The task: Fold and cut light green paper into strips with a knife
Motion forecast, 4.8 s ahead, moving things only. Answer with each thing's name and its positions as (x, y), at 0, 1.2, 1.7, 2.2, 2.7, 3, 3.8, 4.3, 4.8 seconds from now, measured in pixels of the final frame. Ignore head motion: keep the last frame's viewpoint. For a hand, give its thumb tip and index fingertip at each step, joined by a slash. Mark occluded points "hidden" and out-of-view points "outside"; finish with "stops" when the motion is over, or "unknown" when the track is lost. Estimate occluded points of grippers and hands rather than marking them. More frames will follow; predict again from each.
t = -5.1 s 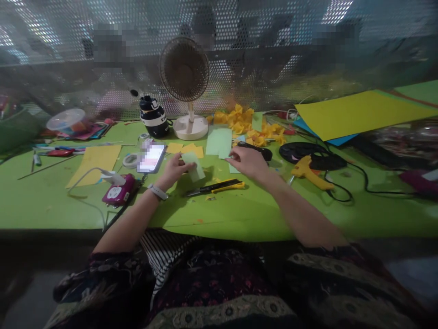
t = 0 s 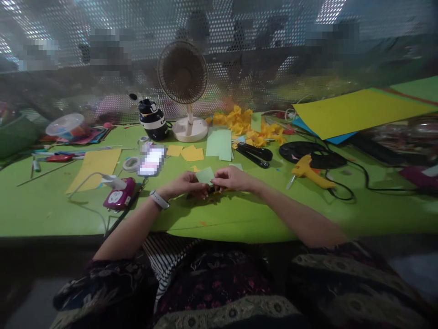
black and yellow utility knife: (213, 189) (213, 189) (213, 189) (213, 189) (214, 188) (216, 165) (220, 158) (219, 163) (219, 165)
short light green paper strip: (205, 175) (206, 174) (208, 169) (201, 167) (193, 158) (187, 159) (192, 161) (195, 164) (196, 165)
left hand: (210, 188)/(207, 190) (210, 187)/(209, 187) (205, 183)/(202, 182) (201, 169)/(194, 172) (195, 161)/(189, 163) (191, 156)/(187, 161) (193, 158)/(189, 164) (197, 160)/(194, 165) (196, 160)/(194, 164)
right hand: (209, 183)/(216, 185) (209, 183)/(215, 185) (213, 177)/(218, 179) (215, 186)/(213, 180) (215, 192)/(216, 189) (225, 170)/(223, 167) (230, 161)/(228, 157) (224, 165)/(222, 161) (223, 167)/(221, 164)

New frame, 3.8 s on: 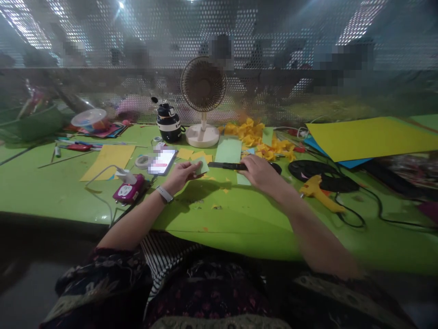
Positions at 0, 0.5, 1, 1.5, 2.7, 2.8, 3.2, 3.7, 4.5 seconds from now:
black and yellow utility knife: (229, 166) (227, 171) (227, 173) (226, 175) (212, 200) stops
short light green paper strip: (201, 165) (205, 170) (205, 170) (205, 171) (219, 178) (244, 174) (247, 180) stops
long light green paper strip: hidden hidden hidden hidden hidden hidden hidden (233, 156) (208, 175)
left hand: (203, 163)/(199, 168) (206, 166)/(203, 170) (206, 166)/(203, 169) (206, 166)/(203, 170) (218, 179)/(214, 181) (216, 177)/(214, 177) (214, 177)/(212, 178) (215, 176)/(212, 178) (207, 166)/(206, 170)
right hand: (238, 171)/(236, 166) (232, 174)/(230, 170) (231, 175)/(229, 172) (228, 178)/(226, 175) (222, 175)/(227, 177) (234, 169)/(238, 171) (249, 169)/(252, 173) (231, 168)/(231, 166) (201, 198)/(201, 199)

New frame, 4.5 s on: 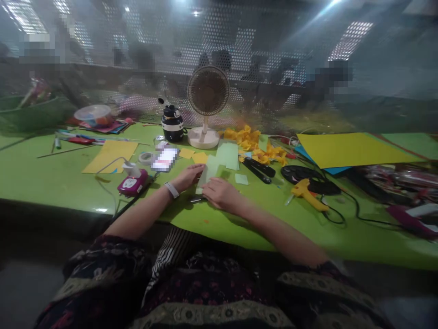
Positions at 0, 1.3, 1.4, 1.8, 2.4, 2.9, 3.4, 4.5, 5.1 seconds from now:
long light green paper strip: (209, 173) (216, 170) (216, 171) (216, 171) (216, 172) (215, 173) (216, 174) (216, 187) (220, 181)
left hand: (208, 164)/(207, 168) (218, 177)/(215, 177) (218, 176)/(214, 177) (219, 176)/(211, 178) (219, 177)/(211, 179) (219, 178)/(209, 181) (220, 179)/(209, 181) (221, 181)/(216, 183) (224, 202)/(219, 199)
right hand: (202, 194)/(201, 195) (215, 170)/(221, 158) (214, 171)/(219, 160) (216, 169)/(218, 162) (217, 168)/(217, 163) (219, 168)/(216, 161) (222, 166)/(217, 167) (215, 169)/(214, 174) (218, 167)/(216, 171)

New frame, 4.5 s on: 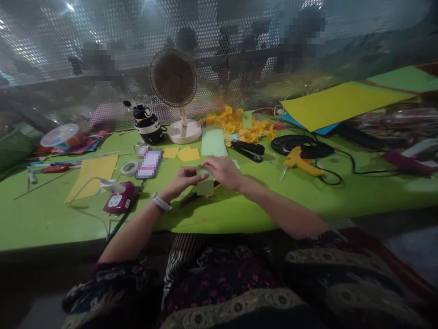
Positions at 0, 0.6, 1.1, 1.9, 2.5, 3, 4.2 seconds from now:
long light green paper strip: (205, 181) (207, 174) (211, 166) (208, 173) (208, 174) (211, 169) (199, 155)
left hand: (207, 175)/(204, 177) (216, 196)/(212, 193) (171, 155)/(154, 147) (211, 172)/(208, 175) (217, 196)/(213, 192) (216, 185)/(217, 192) (205, 171)/(204, 173)
right hand: (200, 163)/(201, 168) (202, 160)/(202, 165) (211, 150)/(211, 155) (206, 156)/(207, 161) (203, 159)/(203, 164) (208, 152)/(209, 158) (203, 172)/(209, 173)

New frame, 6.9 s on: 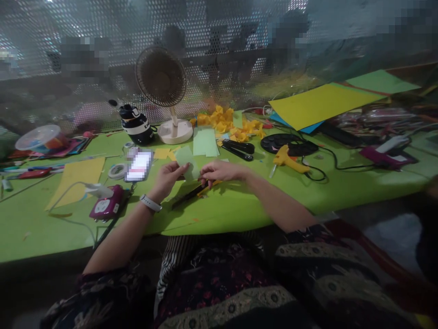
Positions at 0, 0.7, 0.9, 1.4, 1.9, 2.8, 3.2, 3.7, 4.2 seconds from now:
black and yellow utility knife: (198, 193) (199, 186) (200, 184) (206, 150) (204, 153) (203, 157) (205, 157) stops
long light green paper strip: (187, 163) (172, 155) (171, 154) (167, 152) (168, 153) (173, 155) (174, 155) (173, 154) (172, 153)
left hand: (191, 164)/(188, 168) (176, 154)/(173, 161) (173, 153)/(170, 159) (171, 151)/(166, 159) (172, 152)/(168, 159) (175, 152)/(173, 156) (181, 160)/(179, 158) stops
right hand: (201, 180)/(202, 181) (206, 187)/(204, 183) (209, 183)/(208, 181) (218, 154)/(215, 150) (216, 156)/(214, 153) (214, 158)/(210, 156) (212, 159)/(208, 157) stops

